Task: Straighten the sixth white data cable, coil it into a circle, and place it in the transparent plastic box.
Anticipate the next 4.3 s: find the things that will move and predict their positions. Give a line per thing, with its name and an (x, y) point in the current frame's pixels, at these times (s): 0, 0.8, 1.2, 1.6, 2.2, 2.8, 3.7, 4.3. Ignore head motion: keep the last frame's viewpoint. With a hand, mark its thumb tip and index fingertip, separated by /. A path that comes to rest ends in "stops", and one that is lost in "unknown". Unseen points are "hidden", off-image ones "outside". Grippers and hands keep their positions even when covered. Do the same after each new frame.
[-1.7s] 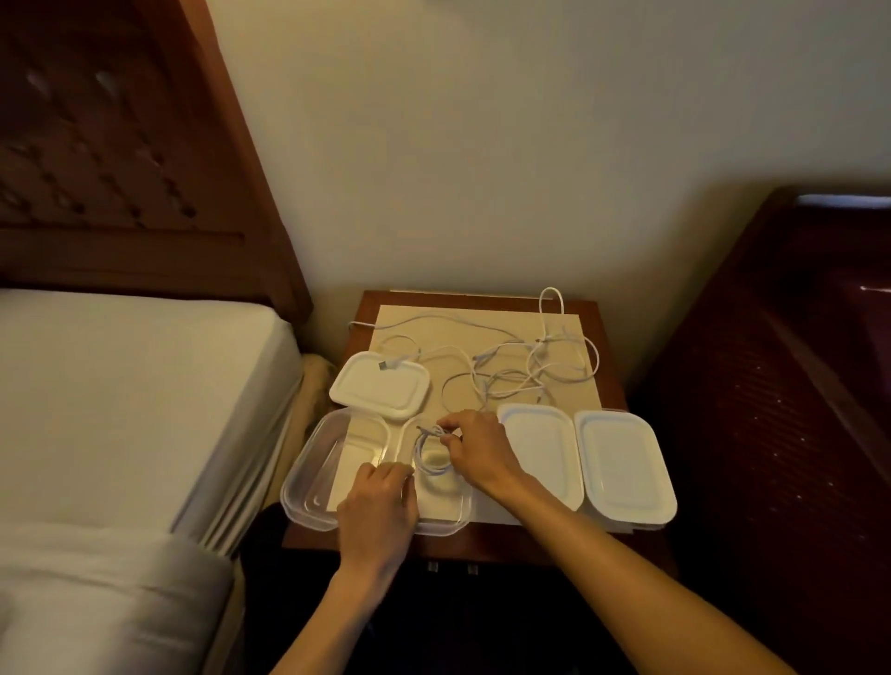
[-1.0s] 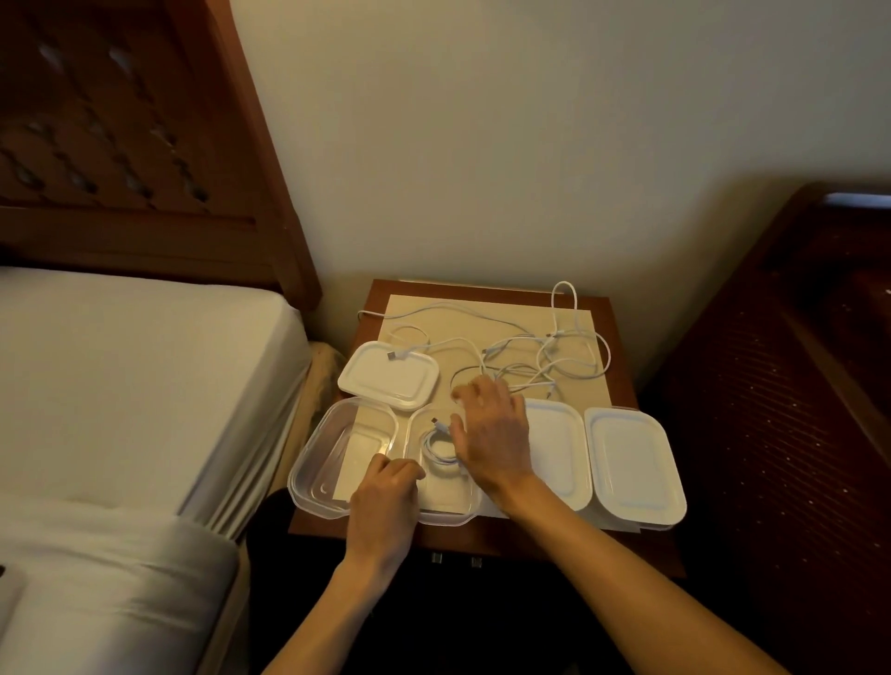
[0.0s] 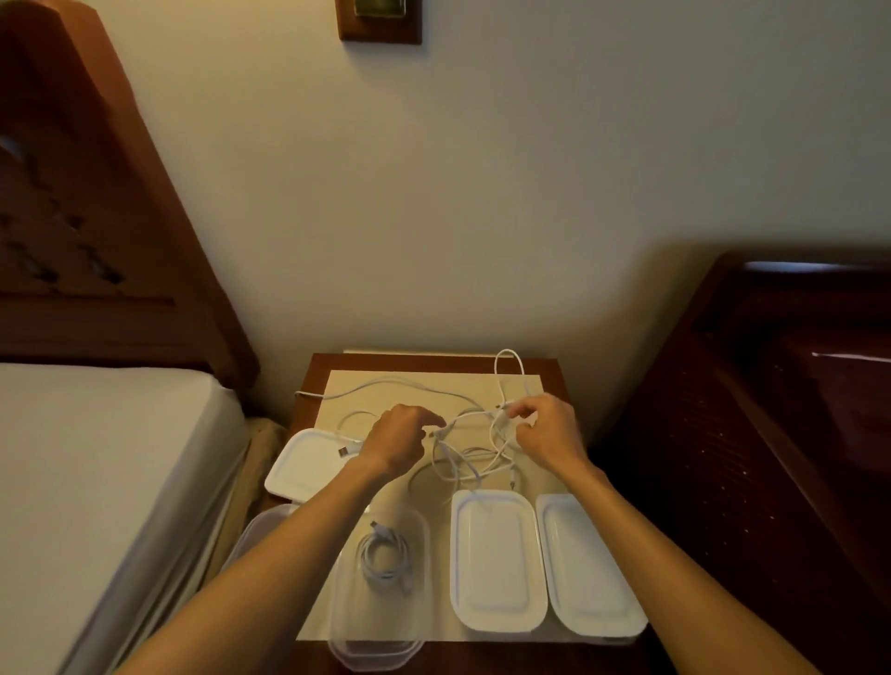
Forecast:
white data cable: (476, 425) (481, 423) (479, 337) (480, 229) (425, 171) (434, 146) (414, 163) (503, 138)
left hand: (422, 434)/(445, 417) (419, 424)/(435, 420) (439, 359)/(462, 315) (446, 194)/(464, 196) (411, 181)/(432, 153) (348, 202)/(359, 153) (230, 103)/(257, 110) (445, 118)/(460, 129)
right hand: (516, 426)/(504, 418) (508, 398)/(511, 397) (486, 342)/(482, 350) (502, 256)/(492, 279) (438, 179)/(423, 210) (517, 155)/(497, 199) (594, 187)/(583, 234) (554, 139)/(542, 204)

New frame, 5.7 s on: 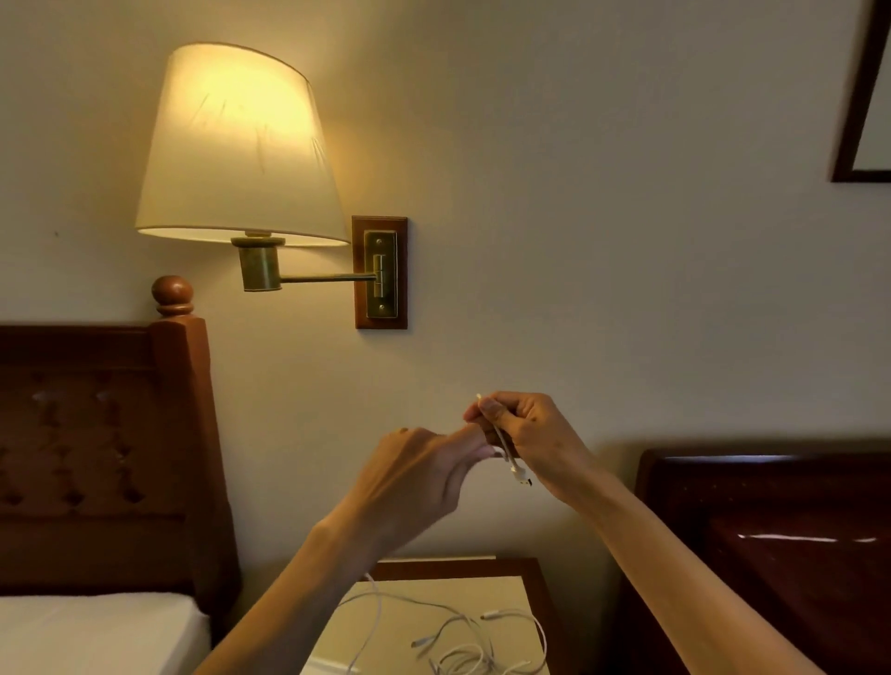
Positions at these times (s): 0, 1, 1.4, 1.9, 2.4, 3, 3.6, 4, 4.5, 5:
white data cable: (497, 438) (494, 426) (472, 437) (470, 405) (493, 402) (473, 422) (507, 351) (495, 394) (467, 416) (491, 371)
left hand: (487, 443)/(484, 448) (496, 501)/(456, 536) (461, 412)/(440, 449) (425, 402)/(431, 434) (503, 478)/(474, 508) (458, 375)/(452, 397) (437, 439)/(433, 474) (497, 448)/(469, 477) (453, 361)/(441, 388) (447, 469)/(439, 506)
right hand: (486, 401)/(462, 418) (488, 374)/(467, 394) (468, 405)/(448, 435) (493, 376)/(468, 401) (489, 366)/(471, 391) (479, 389)/(455, 429) (519, 312)/(502, 329) (486, 357)/(472, 383) (477, 380)/(452, 419) (505, 332)/(483, 353)

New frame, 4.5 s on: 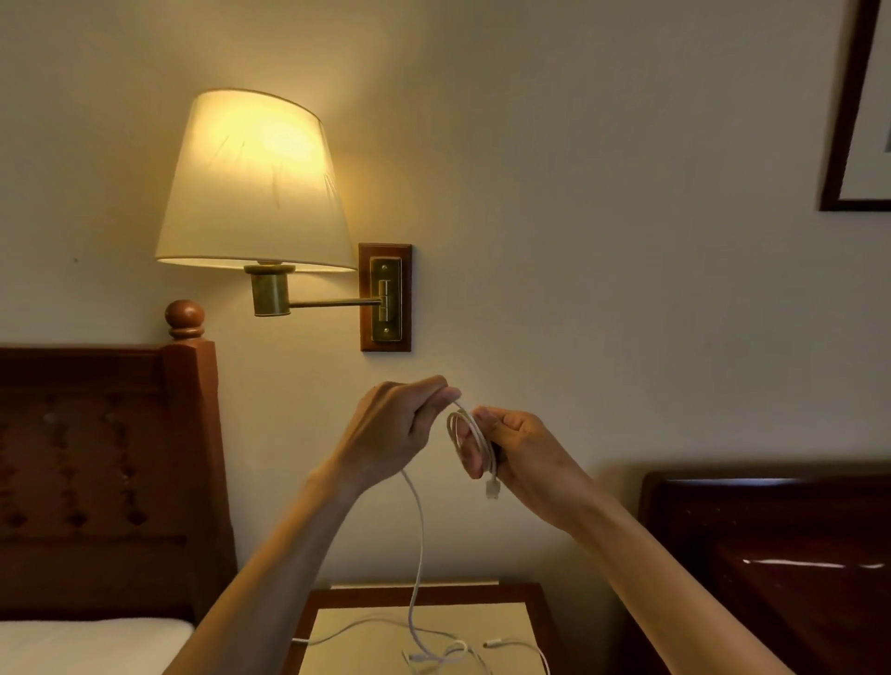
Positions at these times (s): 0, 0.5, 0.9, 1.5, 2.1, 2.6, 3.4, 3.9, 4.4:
white data cable: (471, 440) (493, 396) (477, 446) (465, 461) (490, 416) (464, 458) (487, 454) (491, 436) (497, 455)
left hand: (457, 387)/(445, 412) (450, 492)/(442, 529) (488, 495)/(448, 528) (450, 409)/(440, 440) (481, 532)/(461, 578) (457, 446)/(448, 476) (428, 493)/(428, 516) (412, 523)/(426, 535) (404, 529)/(395, 556)
right hand: (479, 404)/(455, 442) (506, 358)/(485, 378) (470, 411)/(452, 437) (475, 426)/(447, 462) (496, 383)/(471, 399) (462, 434)/(447, 465) (497, 422)/(473, 443) (506, 407)/(484, 419) (503, 424)/(488, 436)

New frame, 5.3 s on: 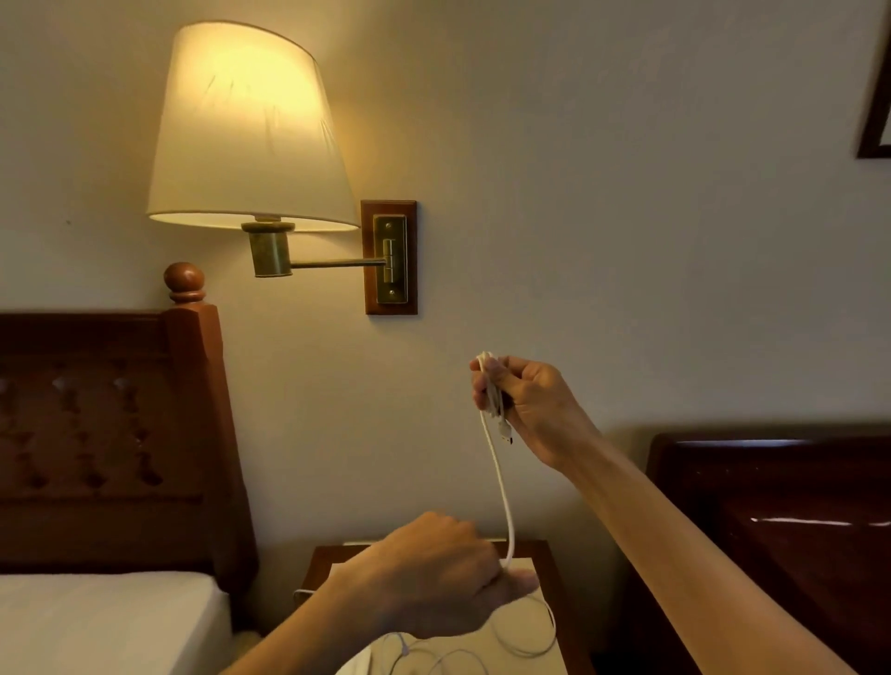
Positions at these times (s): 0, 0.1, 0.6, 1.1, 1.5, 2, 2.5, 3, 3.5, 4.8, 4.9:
white data cable: (493, 390) (484, 404) (468, 432) (475, 404) (470, 409) (466, 417) (461, 428) (446, 442) (438, 455) (402, 672) outside
left hand: (541, 565)/(467, 585) (560, 547)/(477, 567) (428, 325)/(430, 349) (441, 382)/(449, 400) (438, 377)/(453, 400) (449, 391)/(474, 415) (448, 469)/(441, 427) (424, 402)/(450, 428) (412, 426)/(435, 443) (372, 659)/outside outside
right hand: (486, 358)/(468, 370) (475, 373)/(457, 388) (475, 406)/(443, 426) (493, 383)/(478, 400) (487, 382)/(471, 404) (479, 384)/(453, 407) (470, 397)/(453, 420) (451, 405)/(429, 427) (463, 430)/(459, 434) (409, 667)/(403, 658) outside

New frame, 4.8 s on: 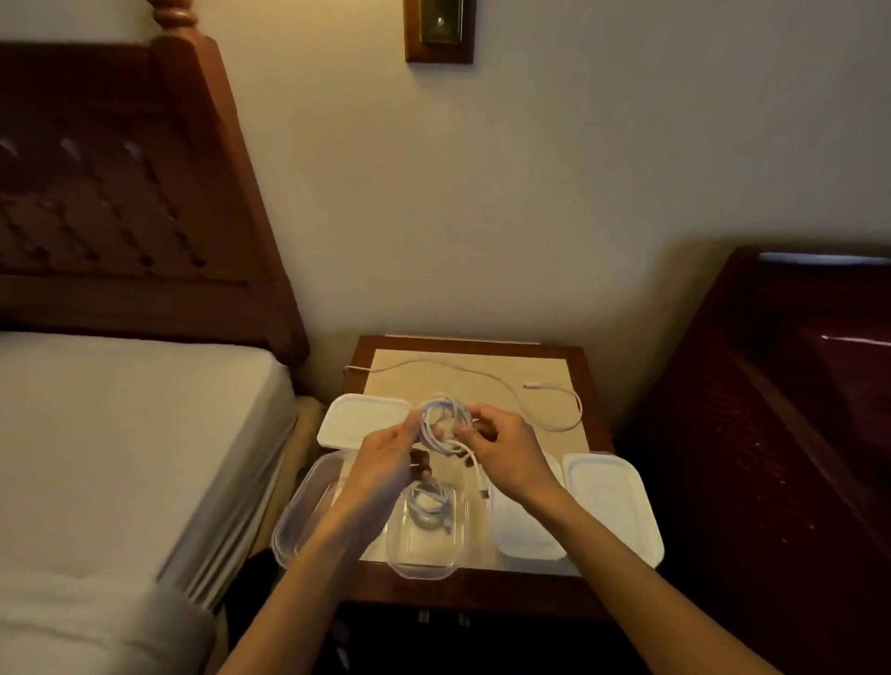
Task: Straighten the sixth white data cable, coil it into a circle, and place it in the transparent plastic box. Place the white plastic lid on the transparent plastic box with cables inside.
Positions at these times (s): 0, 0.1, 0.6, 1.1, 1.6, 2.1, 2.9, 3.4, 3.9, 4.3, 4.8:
white data cable: (445, 426) (434, 470) (415, 532) (421, 521) (437, 528) (430, 534) (430, 534) hidden hidden hidden hidden
white data cable: (455, 419) (455, 419) (455, 419) (432, 418) (477, 389) (487, 382) stops
white plastic lid: (363, 420) (363, 420) (363, 420) (363, 420) (363, 420) (364, 421) (381, 366) (410, 488) (403, 490) (415, 486) (445, 484)
transparent plastic box: (427, 526) (427, 526) (427, 526) (427, 526) (427, 526) (427, 526) (427, 526) (427, 526) (427, 526) (427, 526) (446, 513)
left hand: (421, 411)/(451, 437) (410, 457)/(421, 479) (365, 463)/(374, 470) (404, 492)/(402, 496) (436, 508)/(429, 510) (329, 424)/(324, 427) (349, 356)/(329, 339) (383, 453)/(377, 428) (383, 465)/(371, 438) (391, 471)/(383, 438) (423, 475)/(416, 445)
right hand: (454, 421)/(448, 415) (445, 456)/(438, 466) (422, 508)/(408, 507) (422, 410)/(424, 417) (488, 361)/(492, 356) (387, 427)/(396, 407) (420, 379)/(426, 371) (463, 510)/(460, 500) (444, 469)/(442, 466) (464, 461)/(461, 444) (468, 475)/(469, 444)

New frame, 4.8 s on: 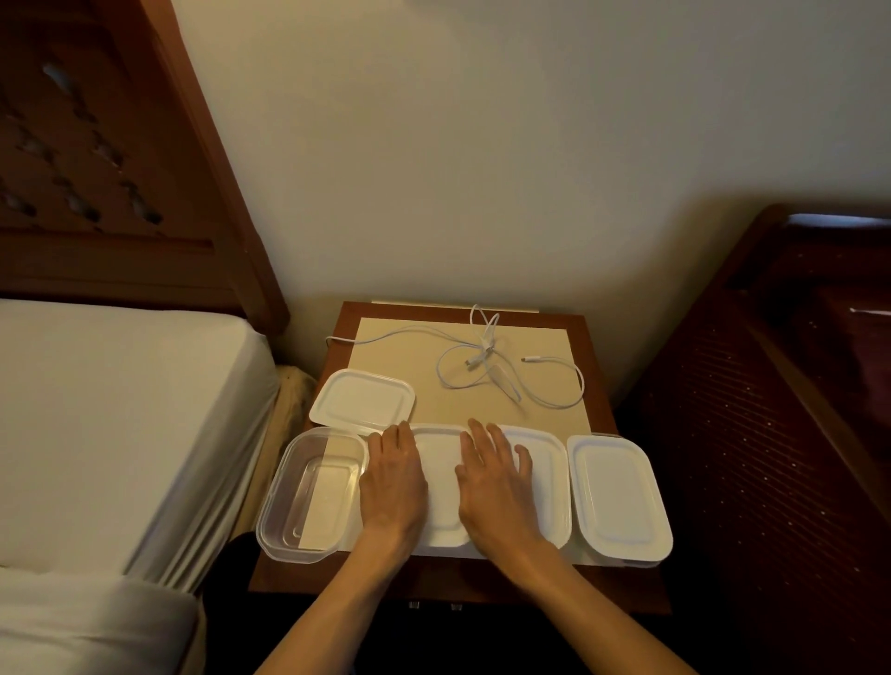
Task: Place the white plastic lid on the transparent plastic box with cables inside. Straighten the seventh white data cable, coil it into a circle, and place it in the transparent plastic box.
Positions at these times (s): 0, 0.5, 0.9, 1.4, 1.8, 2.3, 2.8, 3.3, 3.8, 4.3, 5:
white data cable: (483, 356) (483, 356) (483, 356) (483, 356) (495, 298) (497, 69) (441, 82) (604, 44) outside outside outside
white plastic lid: (439, 486) (435, 477) (446, 471) (467, 441) (467, 441) (467, 441) (467, 441) hidden hidden hidden hidden
transparent plastic box: (439, 504) (435, 500) (445, 491) (465, 456) (465, 456) (465, 456) hidden hidden hidden hidden hidden
left hand: (414, 459)/(406, 426) (413, 457)/(414, 415) (450, 464)/(450, 423) (461, 389)/(477, 372) (466, 228)/(485, 235) outside/(468, 27) (314, 36)/(335, 52) outside/(633, 17) outside (581, 98)/(535, 167) outside
right hand: (462, 460)/(463, 425) (448, 487)/(460, 452) (499, 468)/(499, 424) (507, 387)/(511, 384) (531, 258)/(518, 283) (582, 115)/(580, 174) (678, 56)/(711, 113) outside/(681, 1) outside outside outside

